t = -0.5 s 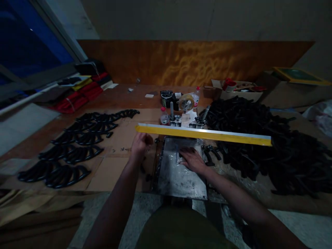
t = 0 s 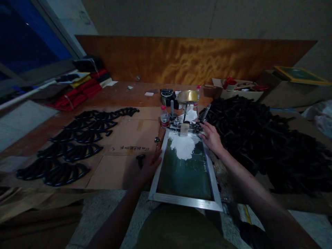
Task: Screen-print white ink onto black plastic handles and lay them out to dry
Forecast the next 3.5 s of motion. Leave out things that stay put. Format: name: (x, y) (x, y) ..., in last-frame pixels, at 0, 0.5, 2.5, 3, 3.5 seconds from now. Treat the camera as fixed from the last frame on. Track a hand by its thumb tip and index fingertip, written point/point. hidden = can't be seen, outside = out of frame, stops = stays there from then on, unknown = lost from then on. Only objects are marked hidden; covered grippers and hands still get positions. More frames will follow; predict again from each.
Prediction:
screen printing frame with yellow edge: (184, 166) (183, 164) (195, 135) (195, 135) (188, 161)
black plastic handle: hidden hidden (209, 153) (197, 156) hidden
left hand: (161, 158)/(162, 153) (163, 160)/(162, 155) (142, 161)/(146, 165) (141, 150)/(143, 155) (154, 144)/(162, 146)
right hand: (202, 135)/(200, 125) (190, 139)/(190, 138) (208, 159)/(204, 157) (201, 160)/(198, 155) (207, 149)/(203, 147)

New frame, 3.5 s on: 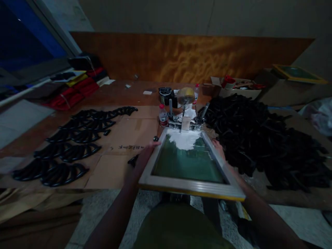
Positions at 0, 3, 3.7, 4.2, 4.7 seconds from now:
screen printing frame with yellow edge: (187, 159) (195, 133) (197, 127) (197, 126) (188, 158)
black plastic handle: hidden (216, 146) (184, 152) (184, 151) hidden
right hand: (206, 148)/(202, 145) (215, 148)/(214, 146) (188, 152)/(186, 149) (188, 156)/(185, 155) (204, 144)/(201, 143)

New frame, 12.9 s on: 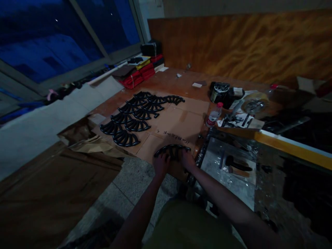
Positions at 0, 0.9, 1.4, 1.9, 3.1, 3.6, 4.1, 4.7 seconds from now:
screen printing frame with yellow edge: (290, 144) (290, 144) (290, 144) (290, 144) (290, 144) (290, 144) (249, 160) (231, 179)
bunch of black plastic handles: (172, 151) (170, 143) (175, 108) (176, 107) (172, 107) stops
left hand: (169, 157)/(167, 154) (174, 151)/(172, 146) (180, 114)/(177, 111) (179, 115)/(177, 110) unknown
right hand: (183, 158)/(181, 152) (177, 149)/(177, 146) (173, 152)/(169, 146) (174, 151)/(170, 149) (191, 166)/(188, 165) (298, 190)/(291, 186) (300, 182)/(292, 177) (249, 152)/(245, 149)

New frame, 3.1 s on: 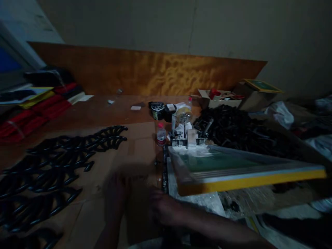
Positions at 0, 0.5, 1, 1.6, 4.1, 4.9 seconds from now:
screen printing frame with yellow edge: (228, 168) (228, 168) (220, 176) (205, 197) (203, 144) (202, 182)
black plastic handle: (197, 172) (197, 172) hidden hidden (149, 205) (148, 203)
right hand: (157, 213)/(153, 213) (232, 164)/(229, 163) (230, 160)/(225, 158) (197, 157)/(194, 155) (227, 164)/(222, 157) (218, 158)/(214, 156)

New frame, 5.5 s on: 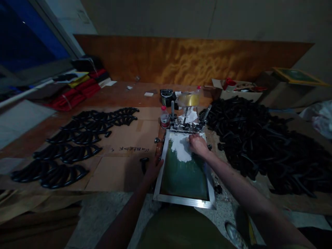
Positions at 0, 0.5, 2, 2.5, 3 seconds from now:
screen printing frame with yellow edge: (185, 166) (185, 167) (199, 135) (199, 135) (193, 163)
small ink squeegee: (191, 140) (185, 149) hidden hidden hidden
black plastic handle: hidden hidden (134, 165) (142, 169) hidden
black plastic handle: hidden hidden (223, 153) (192, 151) hidden
left hand: (163, 160)/(162, 154) (163, 160)/(162, 154) (139, 166)/(141, 169) (149, 139)/(151, 145) (155, 146)/(161, 146)
right hand: (191, 143)/(189, 141) (191, 154)/(187, 154) (222, 145)/(218, 141) (196, 153)/(192, 150) unknown

